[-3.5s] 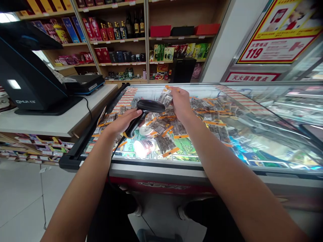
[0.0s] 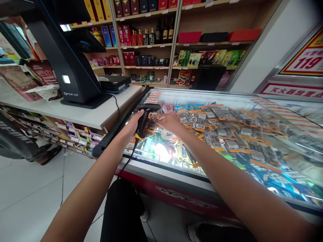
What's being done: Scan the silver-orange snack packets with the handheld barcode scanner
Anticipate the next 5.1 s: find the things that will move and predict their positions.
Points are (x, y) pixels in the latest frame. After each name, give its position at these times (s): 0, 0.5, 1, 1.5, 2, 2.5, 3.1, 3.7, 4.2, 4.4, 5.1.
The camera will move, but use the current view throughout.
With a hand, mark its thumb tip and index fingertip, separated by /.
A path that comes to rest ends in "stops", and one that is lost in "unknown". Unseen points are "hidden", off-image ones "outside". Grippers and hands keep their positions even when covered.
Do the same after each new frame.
black and yellow barcode scanner: hidden (153, 102) (157, 106) (149, 100) (149, 100) (148, 99) (166, 114) (162, 109) (138, 95) (139, 96) (161, 107)
silver-orange snack packet: (154, 123) (174, 109) (183, 106) (195, 114) (209, 122) stops
silver-orange snack packet: hidden hidden hidden (161, 116) (161, 116) (161, 114) (191, 100) (187, 102) hidden hidden hidden
silver-orange snack packet: hidden hidden hidden hidden hidden hidden hidden hidden (152, 113) (159, 109) (183, 97)
right hand: (154, 119)/(158, 120) (177, 106)/(180, 106) (184, 103)/(187, 103) (170, 118)/(170, 109) (178, 122)/(181, 112) (160, 118)/(162, 111) (180, 100)/(181, 101) (179, 105)/(185, 101) (155, 113)/(156, 110) unknown

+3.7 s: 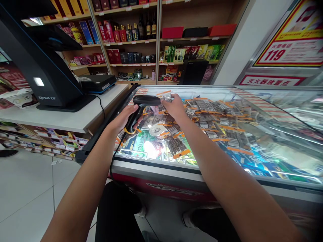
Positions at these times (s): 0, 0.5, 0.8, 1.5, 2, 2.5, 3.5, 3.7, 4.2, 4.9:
black and yellow barcode scanner: (141, 107) (118, 94) (119, 95) (141, 105) (141, 105) (111, 92) (135, 102) (136, 103) (122, 96) (120, 95)
silver-orange snack packet: hidden (138, 112) (144, 107) (164, 93) hidden hidden hidden hidden hidden hidden
silver-orange snack packet: hidden hidden hidden hidden hidden (138, 120) (157, 101) (158, 99) hidden hidden
left hand: (140, 104)/(140, 116) (110, 87)/(121, 98) (113, 89)/(124, 99) (140, 105)/(140, 114) (139, 104)/(141, 113) (100, 86)/(116, 96) (135, 99)/(135, 112) (136, 100)/(137, 113) (118, 90)/(127, 101) (115, 89)/(122, 100)
right hand: (162, 101)/(167, 97) (139, 111)/(141, 108) unknown

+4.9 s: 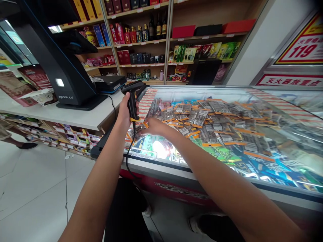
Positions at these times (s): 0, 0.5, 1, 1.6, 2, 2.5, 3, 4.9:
black and yellow barcode scanner: (133, 95) (146, 100) (149, 102) (163, 94) (214, 97) (206, 116) (201, 120) (202, 121)
silver-orange snack packet: (141, 129) (166, 103) (170, 102) hidden hidden hidden hidden hidden
left hand: (129, 89)/(135, 100) (145, 99)/(146, 110) (149, 101)/(149, 111) (168, 104)/(164, 96) (176, 106)/(173, 98) (165, 113)/(164, 101) (160, 109)/(160, 99) (155, 106)/(153, 105)
right hand: (139, 135)/(142, 127) (171, 95)/(170, 100) (176, 94)/(173, 97) (177, 102)/(177, 101) (202, 99)/(201, 99) (193, 116)/(198, 122) (190, 118)/(196, 126) (193, 123)/(198, 128)

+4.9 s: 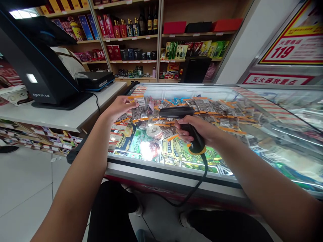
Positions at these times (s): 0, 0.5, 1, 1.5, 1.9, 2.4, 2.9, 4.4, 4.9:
black and yellow barcode scanner: (185, 121) (187, 115) (186, 117) (182, 123) (182, 121) (184, 117) (183, 118) (190, 112) (188, 112)
silver-orange snack packet: (140, 110) (129, 113) (119, 116) stops
silver-orange snack packet: hidden hidden (160, 106) (145, 110) (139, 111) (132, 111) (124, 111) hidden hidden
silver-orange snack packet: hidden hidden hidden hidden hidden hidden hidden (169, 115) (162, 108)
left hand: (140, 105)/(138, 103) (129, 107)/(124, 101) (153, 103)/(153, 106) (143, 98)/(143, 99) (138, 98)/(139, 99) (144, 107)/(138, 104) unknown
right hand: (175, 123)/(181, 128) (179, 114)/(180, 118) (176, 116)/(178, 119) (171, 126)/(180, 131) (172, 123)/(180, 129) (174, 115)/(174, 120) (172, 115)/(177, 123) (182, 105)/(184, 114) (179, 108)/(183, 116)

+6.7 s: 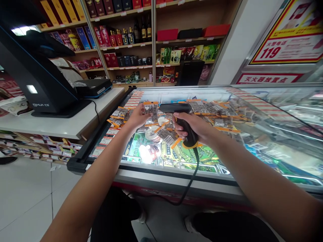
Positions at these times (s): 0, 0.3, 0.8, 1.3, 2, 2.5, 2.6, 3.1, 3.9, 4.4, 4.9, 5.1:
black and yellow barcode scanner: (181, 116) (181, 117) (183, 115) (183, 115) (181, 119) (181, 117) (182, 116) (182, 118) (187, 112) (190, 111) (185, 118) (185, 123)
silver-orange snack packet: hidden hidden hidden (162, 125) (148, 117) hidden hidden hidden hidden hidden hidden hidden
silver-orange snack packet: hidden hidden hidden hidden (163, 133) (163, 133) (163, 133) (149, 113) hidden hidden hidden hidden
silver-orange snack packet: hidden hidden hidden hidden hidden hidden hidden hidden hidden (167, 113) (148, 116) (145, 117)
left hand: (152, 114)/(149, 110) (152, 113)/(148, 110) (125, 106)/(122, 102) (162, 131)/(158, 122) (147, 117)/(149, 104) (136, 115)/(138, 107) (147, 119)/(149, 112) (150, 118)/(149, 108) (139, 120)/(144, 113) (160, 115)/(164, 111) (148, 109)/(147, 110) (147, 110)/(142, 111)
right hand: (172, 114)/(176, 122) (171, 115)/(176, 123) (175, 112)/(176, 118) (174, 112)/(177, 119) (171, 119)/(177, 124) (171, 117)/(177, 121) (171, 116)/(176, 121) (171, 118)/(177, 124) (177, 111)/(181, 116) (182, 107)/(183, 112) (177, 117)/(183, 122) (179, 123)/(185, 127)

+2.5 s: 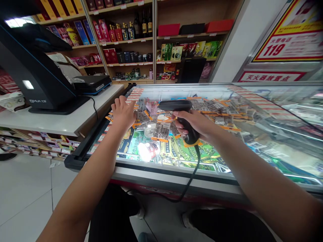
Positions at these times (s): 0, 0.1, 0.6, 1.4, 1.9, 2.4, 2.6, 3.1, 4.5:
black and yellow barcode scanner: (181, 114) (182, 114) (181, 116) (187, 110) (190, 108) (185, 116) (185, 121) (187, 119) (188, 114)
silver-orange snack packet: (161, 131) (161, 131) (148, 111) hidden hidden hidden hidden hidden hidden
silver-orange snack packet: hidden hidden hidden hidden (167, 111) (147, 114) (144, 115) (144, 115) hidden
left hand: (135, 113)/(137, 104) (146, 117)/(148, 110) (149, 116)/(148, 105) (138, 117)/(143, 110) (159, 113)/(163, 109) (147, 107)/(146, 108) (146, 108)/(141, 108) (146, 108)/(141, 108) (151, 108)/(149, 103)
right hand: (171, 114)/(176, 119) (171, 114)/(176, 119) (170, 116)/(177, 122) (177, 108)/(181, 113) (182, 104)/(183, 110) (177, 115)/(183, 120) (178, 121)/(185, 126) (180, 118)/(187, 123) (179, 112)/(184, 117)

